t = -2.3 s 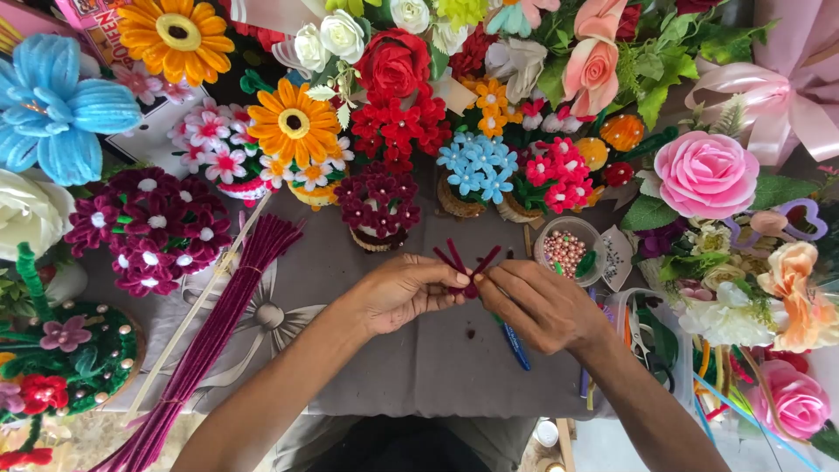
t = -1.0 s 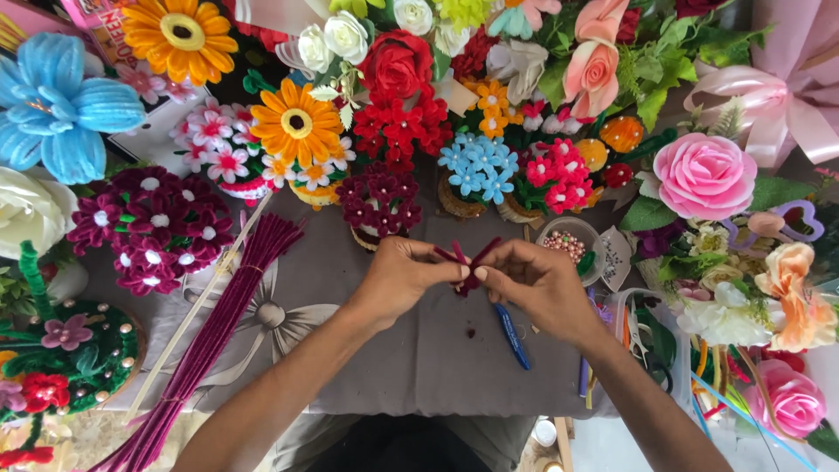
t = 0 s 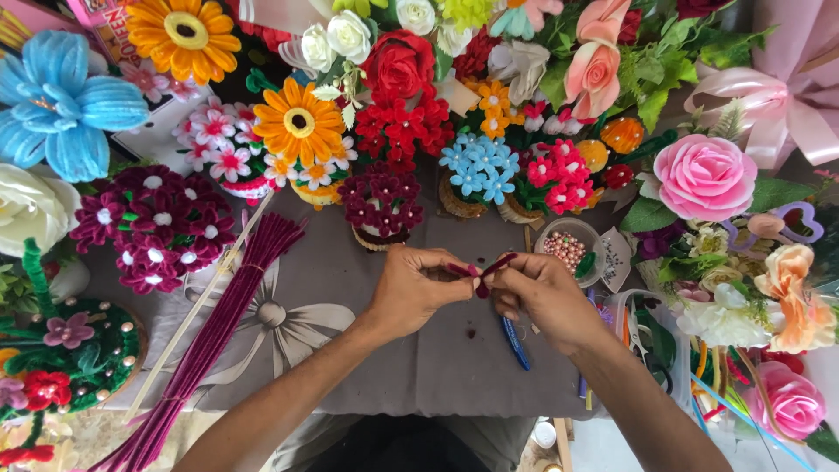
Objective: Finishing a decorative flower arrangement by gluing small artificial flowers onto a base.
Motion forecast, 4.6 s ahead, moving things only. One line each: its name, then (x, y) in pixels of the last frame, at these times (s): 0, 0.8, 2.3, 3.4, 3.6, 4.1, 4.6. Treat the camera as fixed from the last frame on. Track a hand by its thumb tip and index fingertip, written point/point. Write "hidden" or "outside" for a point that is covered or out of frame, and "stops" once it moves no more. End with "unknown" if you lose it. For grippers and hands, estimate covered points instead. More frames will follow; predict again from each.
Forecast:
left hand: (485, 285)/(476, 274) (481, 266)/(479, 254) (482, 265)/(476, 263) (467, 273)/(470, 266) (466, 272)/(469, 272) (465, 269)/(467, 270) (469, 277)/(465, 268)
right hand: (489, 281)/(494, 288) (504, 261)/(500, 252) (496, 268)/(488, 248) (485, 274)/(479, 265) (486, 277)/(481, 267) (490, 281)/(478, 276) (474, 274)/(470, 272)

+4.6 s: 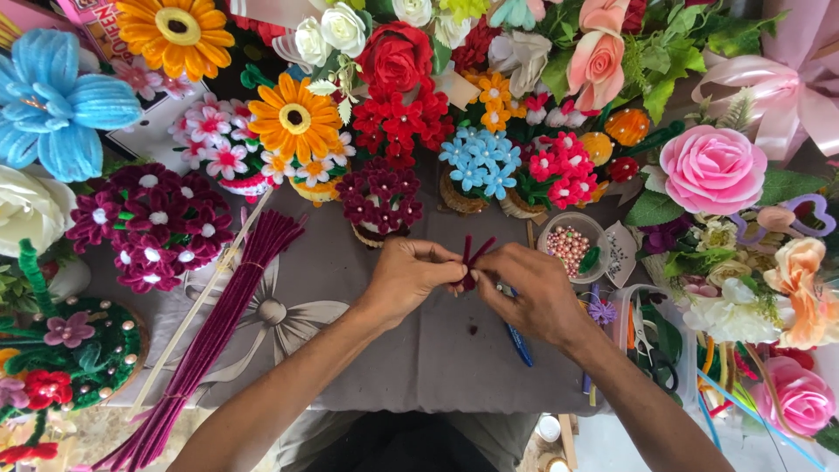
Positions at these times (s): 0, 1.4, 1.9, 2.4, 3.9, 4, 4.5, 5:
left hand: (470, 274)/(465, 265) (481, 288)/(478, 274) (479, 295)/(479, 286) (483, 277)/(480, 268) (479, 268)/(479, 266) (479, 264)/(482, 266) (482, 274)/(479, 270) (472, 275)/(474, 271)
right hand: (475, 272)/(470, 270) (490, 285)/(492, 294) (486, 282)/(480, 277) (501, 262)/(498, 265) (500, 269)/(506, 261) (501, 271)/(506, 264) (495, 272)/(487, 265) (491, 275)/(488, 271)

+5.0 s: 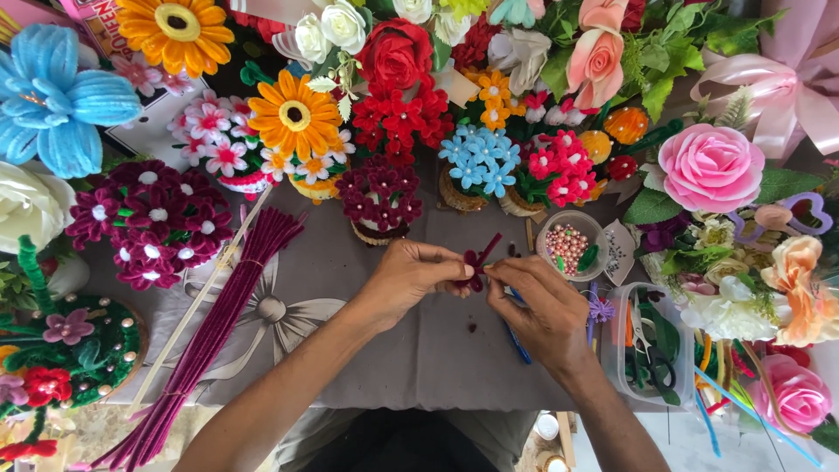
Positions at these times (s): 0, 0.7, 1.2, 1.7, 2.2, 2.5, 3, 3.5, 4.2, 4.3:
left hand: (472, 273)/(474, 269) (467, 272)/(471, 267) (470, 275)/(471, 276) (465, 272)/(468, 275) (484, 280)/(479, 270) (469, 277)/(470, 266) (469, 278)/(471, 271) (477, 289)/(477, 276) (483, 275)/(479, 263) (486, 277)/(481, 267)
right hand: (490, 273)/(487, 269) (480, 275)/(485, 262) (496, 282)/(480, 278) (492, 294)/(474, 279) (487, 281)/(483, 283) (496, 275)/(485, 274) (484, 287)/(481, 279) (485, 290)/(481, 297) (506, 266)/(508, 263) (503, 269)/(509, 264)

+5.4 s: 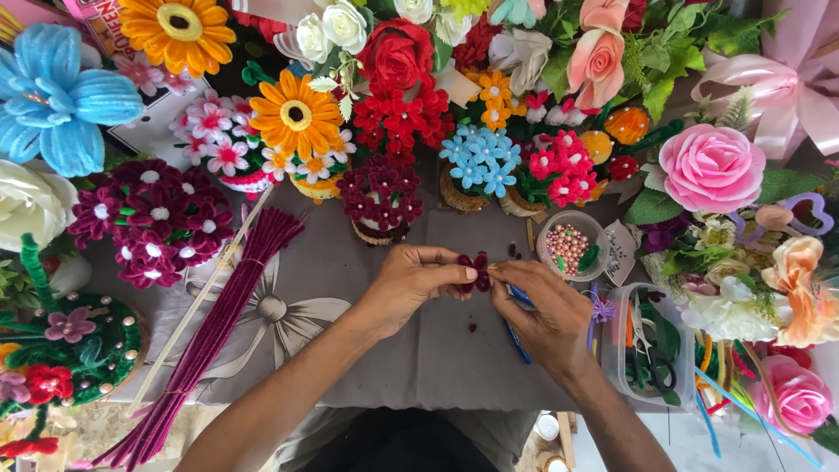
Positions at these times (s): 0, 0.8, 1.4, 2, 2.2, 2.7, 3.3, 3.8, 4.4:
small maroon pipe-cleaner flower with green stem: (477, 273) (474, 274) (478, 285) (481, 291) (480, 292) (480, 289) (470, 281) (476, 290) (473, 276)
left hand: (475, 275)/(475, 268) (469, 276)/(471, 273) (472, 286)/(473, 286) (473, 295)/(476, 294) (475, 294)/(477, 293) (481, 296)/(480, 282) (468, 288)/(470, 274) (474, 297)/(476, 283) (470, 283)/(474, 268)
right hand: (490, 274)/(490, 272) (486, 280)/(488, 273) (490, 291)/(490, 291) (486, 301)/(493, 304) (490, 300)/(495, 298) (488, 289)/(487, 294) (497, 297)/(496, 264) (488, 295)/(484, 286) (492, 275)/(483, 268)

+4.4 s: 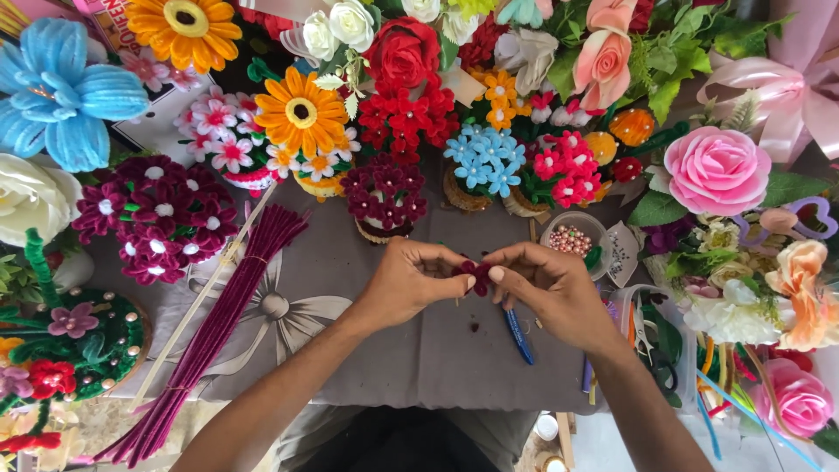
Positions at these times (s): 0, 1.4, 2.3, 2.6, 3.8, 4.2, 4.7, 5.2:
left hand: (474, 283)/(478, 268) (478, 285)/(472, 267) (480, 268)/(477, 258) (480, 266)/(477, 256) (479, 264)/(475, 254) (481, 268)/(479, 257) (477, 271)/(475, 262) (475, 279)/(476, 271)
right hand: (496, 275)/(487, 268) (472, 261)/(470, 264) (487, 264)/(482, 267) (488, 263)/(484, 267) (492, 265)/(488, 272) (490, 270)/(483, 283) (493, 273)/(488, 248) (494, 282)/(482, 270)

